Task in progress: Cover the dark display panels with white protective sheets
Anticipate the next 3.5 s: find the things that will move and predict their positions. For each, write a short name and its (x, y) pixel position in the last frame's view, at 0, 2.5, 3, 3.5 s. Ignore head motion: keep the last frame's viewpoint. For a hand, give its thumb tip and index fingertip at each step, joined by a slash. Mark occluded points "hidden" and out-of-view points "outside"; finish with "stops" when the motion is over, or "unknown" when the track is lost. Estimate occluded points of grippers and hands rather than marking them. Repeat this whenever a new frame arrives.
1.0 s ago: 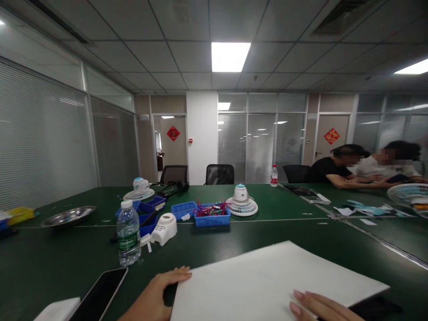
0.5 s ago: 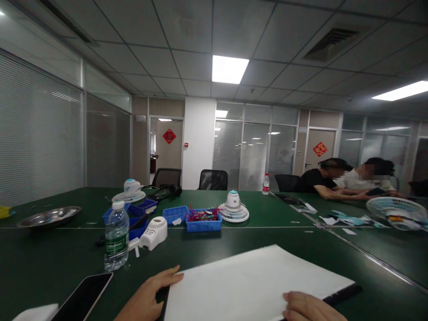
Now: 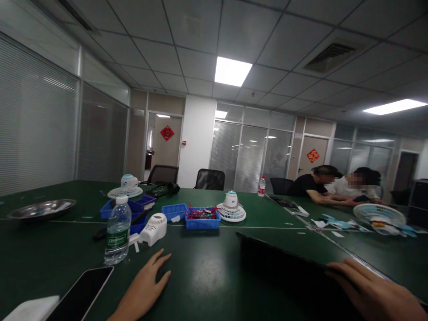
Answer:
translucent film sheet: hidden (315, 247) (272, 265) (222, 286)
left hand: (168, 270)/(171, 256) (175, 270)/(175, 266) (169, 268)/(170, 255) (168, 291)/(168, 255)

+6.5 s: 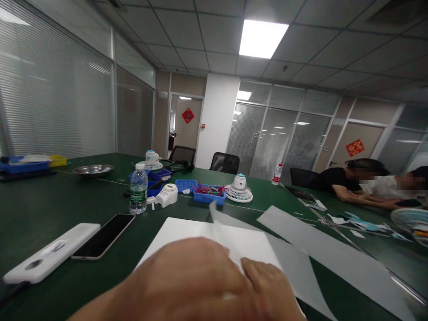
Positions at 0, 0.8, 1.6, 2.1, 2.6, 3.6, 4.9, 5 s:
black display panel: hidden hidden hidden hidden hidden (211, 296) (233, 253) (232, 250)
opaque white sheet: (181, 230) (181, 230) (181, 230) (181, 230) (181, 230) (221, 251) (231, 237) (237, 238)
translucent film sheet: (271, 254) (216, 267) stops
translucent film sheet: (334, 259) (334, 259) (236, 252) (211, 267) (207, 265) (218, 252) (232, 238) (238, 238)
left hand: (202, 283)/(231, 270) (169, 243)/(175, 232) (167, 234)/(170, 225) (160, 243)/(169, 227) (166, 240)/(170, 227) (163, 242)/(173, 228) (171, 243)/(180, 232) (173, 241)/(179, 226)
right hand: (253, 270)/(244, 263) (286, 246)/(284, 233) (238, 286)/(240, 290) outside/(210, 302) outside/(218, 280) (251, 301)/(248, 298) (277, 253)/(270, 247) (288, 251)/(280, 243)

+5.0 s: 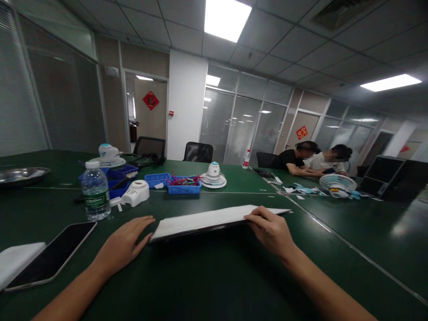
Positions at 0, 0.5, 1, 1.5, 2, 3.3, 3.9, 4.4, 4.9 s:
black display panel: (207, 231) (291, 222) (296, 219) (251, 228) (181, 249) (183, 277) (183, 277) (183, 277) hidden
opaque white sheet: (211, 220) (240, 223) (267, 225) (295, 227) stops
translucent film sheet: hidden hidden hidden hidden hidden hidden (293, 227) (302, 229) (221, 232)
translucent film sheet: (211, 220) (225, 218) (242, 216) (267, 213) (267, 213) (252, 218) (177, 249) (181, 249) (181, 249)
left hand: (148, 238)/(153, 222) (143, 231)/(145, 222) (140, 229)/(140, 216) (134, 221)/(131, 219) unknown
right hand: (252, 221)/(246, 216) (310, 215)/(308, 210) (308, 207)/(308, 202) (267, 227)/(262, 220) (235, 238)/(233, 230) (241, 220)/(241, 223) (222, 237)/(218, 227) (268, 217)/(270, 219) (216, 245)/(217, 247)

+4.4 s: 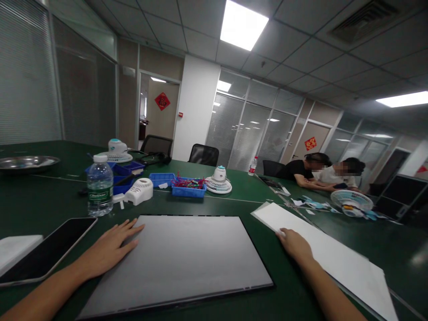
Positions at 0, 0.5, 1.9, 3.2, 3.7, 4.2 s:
opaque white sheet: (328, 254) (328, 254) (328, 254) (189, 255) (182, 257) (172, 258)
translucent film sheet: (324, 252) (233, 246) (189, 259) (189, 259) hidden hidden
right hand: (281, 232)/(282, 234) (224, 260)/(226, 263) (254, 236)/(253, 222) (193, 313)/(189, 292) (205, 311)/(195, 274) (277, 233)/(282, 234)

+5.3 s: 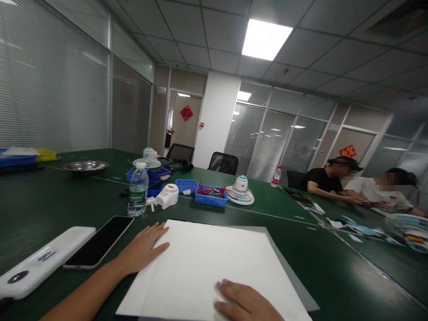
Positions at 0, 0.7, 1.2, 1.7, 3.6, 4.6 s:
black display panel: hidden hidden hidden (231, 285) (332, 265) (286, 270)
opaque white sheet: (204, 269) (204, 269) (204, 269) (218, 253) hidden (320, 247)
translucent film sheet: (224, 272) (213, 273) (213, 267) (222, 252) hidden (323, 244)
left hand: (169, 243)/(169, 228) (169, 244)/(170, 227) (166, 242)/(168, 228) (164, 250)/(174, 229) (172, 241)/(176, 235) (167, 232)/(171, 228)
right hand: outside/(220, 298) outside/(223, 286) outside/(223, 316) (266, 305)/(252, 299) (366, 257)/(364, 247) (327, 284)/(313, 263)

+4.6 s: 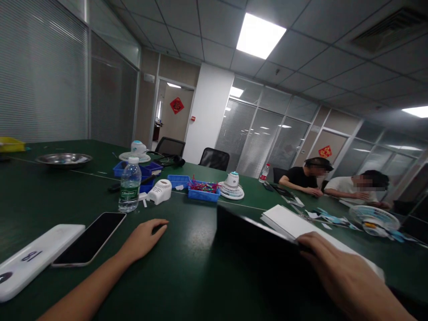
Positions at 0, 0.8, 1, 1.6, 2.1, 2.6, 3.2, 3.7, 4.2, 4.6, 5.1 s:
black display panel: (274, 254) (206, 260) (206, 260) (206, 260) (206, 260) hidden hidden hidden hidden hidden hidden
opaque white sheet: (301, 227) (301, 227) (301, 227) (301, 227) (301, 227) (301, 227) (322, 246) (287, 236) (204, 257) (207, 261) (207, 261)
translucent film sheet: (301, 227) (301, 227) (303, 230) (307, 235) (209, 251) (206, 258) (206, 261) (206, 261) hidden hidden hidden
translucent film sheet: hidden hidden hidden hidden hidden hidden hidden (317, 244) (317, 244) (317, 244) (304, 244)
left hand: (167, 226)/(169, 223) (175, 239)/(177, 227) (173, 233)/(173, 225) (161, 230)/(162, 228) (167, 225)/(169, 222) (167, 228)/(165, 215) (168, 232)/(166, 223) (163, 232)/(163, 224) (166, 236)/(165, 222) stops
right hand: (308, 261)/(298, 246) (297, 239)/(305, 236) unknown

